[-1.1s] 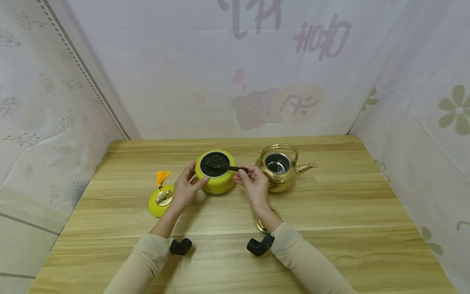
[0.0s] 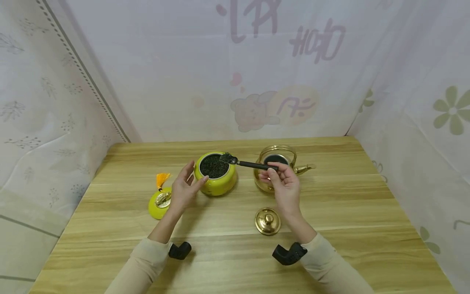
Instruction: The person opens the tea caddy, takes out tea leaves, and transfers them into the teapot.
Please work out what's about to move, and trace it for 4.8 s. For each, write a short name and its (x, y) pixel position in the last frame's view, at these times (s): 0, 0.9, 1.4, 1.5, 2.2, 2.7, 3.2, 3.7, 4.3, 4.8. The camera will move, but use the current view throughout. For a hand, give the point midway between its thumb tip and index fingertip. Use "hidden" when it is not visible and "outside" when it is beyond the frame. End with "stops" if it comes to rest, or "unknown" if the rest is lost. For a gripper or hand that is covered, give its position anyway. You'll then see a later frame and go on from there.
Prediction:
black-handled tea scoop: (251, 164) (298, 171) (299, 171) (297, 170) (290, 169) (290, 167) (296, 168) (297, 171) (299, 173) (326, 175)
left hand: (193, 169) (242, 171) (253, 171) stops
right hand: (263, 167) (312, 176) (312, 173) (310, 172) (299, 168) (300, 169) (307, 168) (315, 171) (318, 172) (344, 179)

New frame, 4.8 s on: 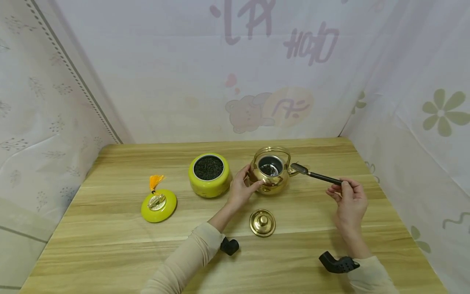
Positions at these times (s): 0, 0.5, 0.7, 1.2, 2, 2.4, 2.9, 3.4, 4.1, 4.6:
black-handled tea scoop: (319, 176) (333, 176) (329, 179) (325, 183) (320, 186) stops
gold teapot lid: (262, 223) (262, 223) (262, 223) (262, 223) (262, 223) (262, 223) (262, 223) (262, 223) (262, 223) (268, 212)
right hand: (338, 179) (343, 186) (337, 187) (330, 192) (324, 202) (323, 202) (317, 194) (266, 214) (257, 223) (266, 212)

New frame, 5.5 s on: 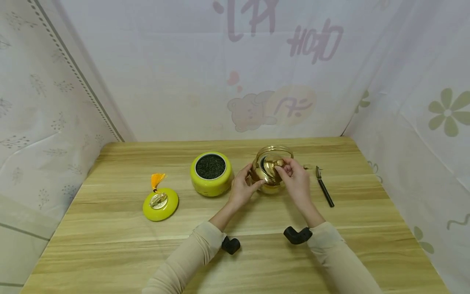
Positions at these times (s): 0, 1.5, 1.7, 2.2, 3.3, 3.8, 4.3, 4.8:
left hand: (252, 172) (252, 172) (251, 172) (252, 172) (215, 198) (165, 196) (148, 198) (152, 200)
right hand: (273, 164) (268, 160) (268, 160) (269, 161) (239, 179) (223, 179) (219, 174) (219, 172)

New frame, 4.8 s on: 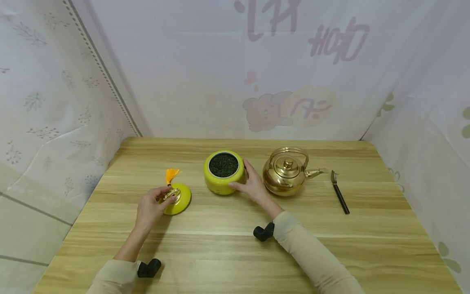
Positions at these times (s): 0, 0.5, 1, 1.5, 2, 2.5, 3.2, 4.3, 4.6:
yellow caddy lid with tassel: (175, 198) (175, 198) (181, 182) (212, 160) (225, 162) stops
left hand: (166, 195) (167, 195) (170, 177) (201, 154) (216, 154) stops

